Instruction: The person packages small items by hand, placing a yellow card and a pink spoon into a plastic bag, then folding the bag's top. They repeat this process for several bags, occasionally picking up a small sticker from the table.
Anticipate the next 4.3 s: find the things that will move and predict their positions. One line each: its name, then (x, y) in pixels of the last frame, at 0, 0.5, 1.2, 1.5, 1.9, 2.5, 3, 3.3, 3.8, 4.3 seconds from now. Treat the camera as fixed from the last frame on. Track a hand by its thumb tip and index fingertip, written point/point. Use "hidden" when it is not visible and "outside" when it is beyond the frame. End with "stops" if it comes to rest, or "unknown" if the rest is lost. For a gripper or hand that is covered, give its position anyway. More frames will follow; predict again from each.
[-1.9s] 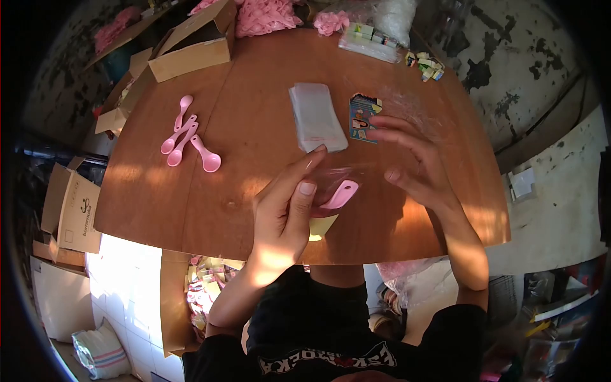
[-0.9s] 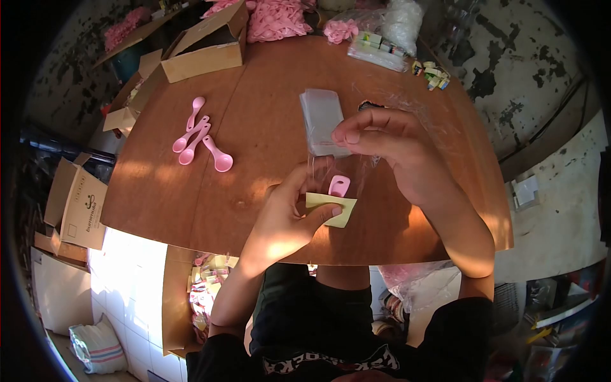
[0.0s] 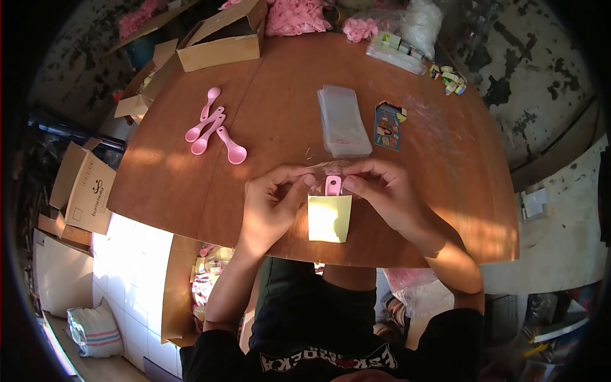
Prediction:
clear bag packed with yellow card and pink spoon: (330, 202) (333, 209) (333, 211) (325, 219) hidden hidden hidden hidden hidden hidden
clear plastic bag: hidden hidden hidden hidden hidden (348, 124) (347, 126) (350, 120) (339, 132) (333, 135)
yellow card with blue printed front: hidden hidden hidden hidden hidden hidden hidden hidden (391, 127) (372, 249)
left hand: (309, 180)/(314, 174) (309, 190)/(314, 180) (315, 194)/(318, 185) (317, 223)/(311, 185) (244, 298)/(237, 270) (339, 236)/(348, 205) (332, 151)/(340, 132) (331, 150)/(339, 128) (332, 126)/(336, 116) (327, 122)/(332, 122)
right hand: (347, 182)/(342, 173) (357, 187)/(349, 184) (351, 205)/(349, 190) (349, 217)/(347, 199) (358, 138)/(360, 132) (364, 132)/(363, 136) (363, 136)/(361, 136) (370, 128)/(370, 128) (386, 161)/(393, 141) (393, 266)/(390, 258)

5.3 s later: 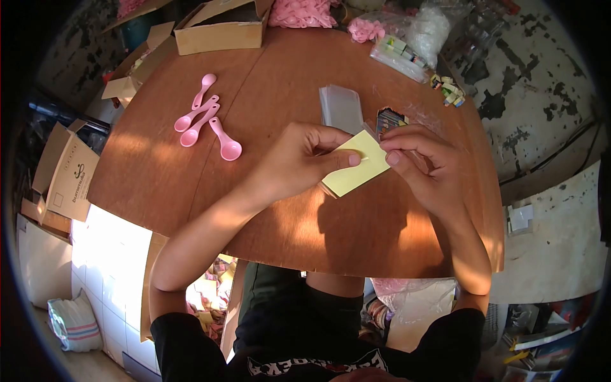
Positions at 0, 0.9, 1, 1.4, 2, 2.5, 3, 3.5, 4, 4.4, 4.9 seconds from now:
clear plastic bag: (342, 172) (262, 204) (259, 214) (279, 209) (347, 215) (345, 230) (345, 227) (353, 225) (353, 247) (355, 251) (348, 227)
yellow card with blue printed front: (355, 164) (262, 240) (261, 247) (274, 246) (334, 248) (340, 255) (338, 252) (342, 252) (341, 269) (340, 269) (338, 259)
large pink measuring spoon: (225, 141) (225, 141) (225, 141) (245, 135) (385, 153) (358, 185) (364, 188) (353, 207) (352, 230) (355, 245) (348, 232)
left hand: (357, 156)/(362, 153) (275, 229)/(265, 198) (270, 233)/(261, 205) (284, 230)/(276, 203) (346, 235)/(343, 209) (354, 223)/(354, 198) (335, 205)/(346, 189) (340, 202)/(348, 174) (349, 223)/(351, 210) (341, 250)/(358, 227) (321, 215)/(327, 175)
right hand: (392, 152)/(389, 142) (274, 131)/(263, 124) (235, 142)/(230, 133) (253, 140)/(252, 132) (402, 147)/(425, 103) (372, 177)/(380, 137) (375, 185)/(382, 144) (371, 186)/(371, 169) (372, 218)/(373, 208) (388, 227)/(387, 226) (453, 144)/(456, 139)

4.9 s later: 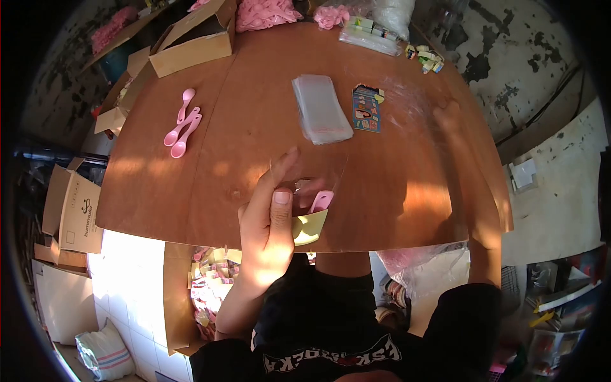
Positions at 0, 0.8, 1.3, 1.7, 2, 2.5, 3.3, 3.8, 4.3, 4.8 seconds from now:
clear plastic bag: (313, 196) (313, 144) (308, 169) (309, 178) (309, 191) (306, 195) hidden hidden hidden hidden
yellow card with blue printed front: (308, 227) (313, 155) (309, 201) (310, 199) (307, 199) (305, 201) hidden hidden hidden hidden
large pink measuring spoon: (321, 202) (321, 148) (315, 171) (316, 168) (313, 168) (311, 170) hidden hidden hidden hidden
clear plastic bag: hidden hidden hidden hidden hidden hidden hidden (317, 112) (337, 162) (281, 158)
yellow card with blue printed front: hidden hidden hidden hidden hidden hidden hidden hidden (372, 105) (351, 210)
left hand: (282, 187)/(287, 152) (321, 177)/(271, 116) (322, 190)/(298, 146) (284, 168)/(286, 158) (281, 172)/(283, 164) (272, 177)/(285, 171) (235, 290)/(223, 258) (282, 282)/(295, 256) (315, 178)/(319, 172) (267, 155)/(274, 153)
right hand: (435, 108)/(437, 102) (331, 134)/(332, 127) (324, 163)/(315, 157) (327, 161)/(319, 155) (328, 168)/(319, 163) (335, 172)/(317, 169) (334, 129)/(328, 117) (331, 116)/(332, 114) (344, 151)/(344, 143) (372, 260)/(364, 233)

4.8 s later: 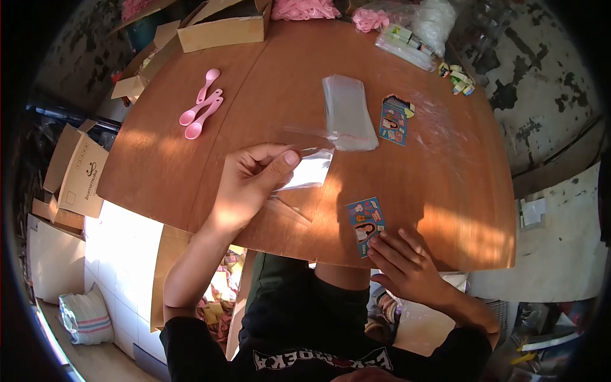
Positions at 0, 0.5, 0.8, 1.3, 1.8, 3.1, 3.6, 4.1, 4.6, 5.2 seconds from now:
clear plastic bag: (305, 162) (309, 183) (343, 198) (348, 209) (332, 207) (318, 214) (329, 206) (319, 212) (321, 203) (268, 201)
yellow card with blue printed front: (367, 226) (394, 230) (385, 138) (390, 151) (372, 200) (359, 168) (373, 148) (358, 174) (318, 217) (258, 236)
left hand: (291, 156)/(299, 154) (305, 170)/(312, 165) (332, 193)/(336, 188) (342, 202)/(346, 198) (341, 192)/(347, 186) (316, 196)/(339, 189) (335, 206)/(346, 207) (329, 205)/(337, 200) (333, 203)/(340, 182) (282, 219)/(273, 182)
right hand: (377, 279)/(374, 251) (440, 224)/(440, 225) (436, 153)/(447, 137) (433, 159)/(438, 144) (401, 172)/(389, 145) (405, 160)/(410, 146) (424, 149)/(434, 134) (398, 158)/(399, 145) (350, 208)/(342, 199) (284, 146)/(267, 135)

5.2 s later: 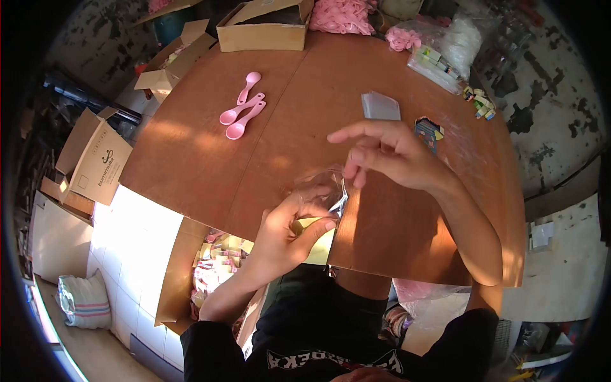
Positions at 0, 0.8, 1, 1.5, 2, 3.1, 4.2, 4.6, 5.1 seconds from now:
clear plastic bag: (320, 208) (320, 204) (345, 207) (388, 225) (388, 230) (398, 218) (431, 209) (428, 174) (391, 184)
yellow card with blue printed front: (315, 241) (311, 236) (337, 239) (379, 249) (374, 259) (382, 245) (421, 235) (424, 188) (387, 218)
pink measuring spoon: (243, 121) (346, 135) (413, 154) (423, 196) (404, 218) (408, 221) (445, 215) (440, 183) (404, 193)
left hand: (331, 227)/(326, 191) (329, 215)/(321, 179) (355, 218)/(350, 181) (401, 228)/(401, 196) (388, 210)/(395, 199) (378, 207)/(388, 180) (423, 192)/(429, 162) (419, 206)/(396, 134) (402, 216)/(391, 157)
right hand: (347, 159)/(329, 146) (358, 131)/(360, 136) (426, 148)/(422, 152) (434, 176)/(420, 178) (415, 206)/(423, 190) (484, 158)/(484, 147) (453, 189)/(440, 178) (454, 155)/(452, 151) (458, 165)/(456, 124)

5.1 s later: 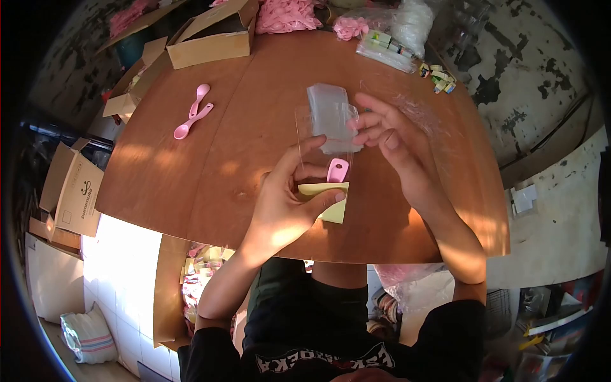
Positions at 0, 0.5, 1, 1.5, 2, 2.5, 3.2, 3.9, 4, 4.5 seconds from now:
clear plastic bag: (325, 167) (323, 178) (319, 198) (318, 201) (314, 202) (308, 198) hidden hidden hidden hidden
yellow card with blue printed front: (326, 202) (319, 211) (317, 211) (314, 212) (311, 212) (305, 211) hidden hidden hidden hidden
pink measuring spoon: (336, 173) (327, 182) (326, 181) (326, 182) (325, 183) (322, 183) hidden hidden hidden hidden
clear plastic bag: hidden hidden hidden hidden hidden hidden (333, 119) (326, 130) (319, 131) (303, 114)
yellow card with blue printed front: (377, 125) (377, 125) (377, 125) (377, 125) (377, 125) (377, 125) (377, 125) (377, 125) (377, 125) (376, 176)
left hand: (342, 197)/(321, 140) (299, 176)/(304, 169) (298, 173)/(299, 164) (293, 175)/(305, 172) (302, 178)/(304, 169) (300, 182)/(290, 152) (236, 300)/(236, 282) (319, 141)/(336, 128) (321, 143)/(331, 134) (296, 115)/(294, 98)
right hand: (378, 132)/(379, 92) (340, 170)/(329, 168) (341, 178)/(335, 169) (346, 185)/(336, 182) (339, 196)/(333, 184) (329, 208)/(332, 187) (346, 133)/(351, 132) (345, 141)/(349, 140) (339, 149)/(345, 146) (367, 226)/(379, 185)

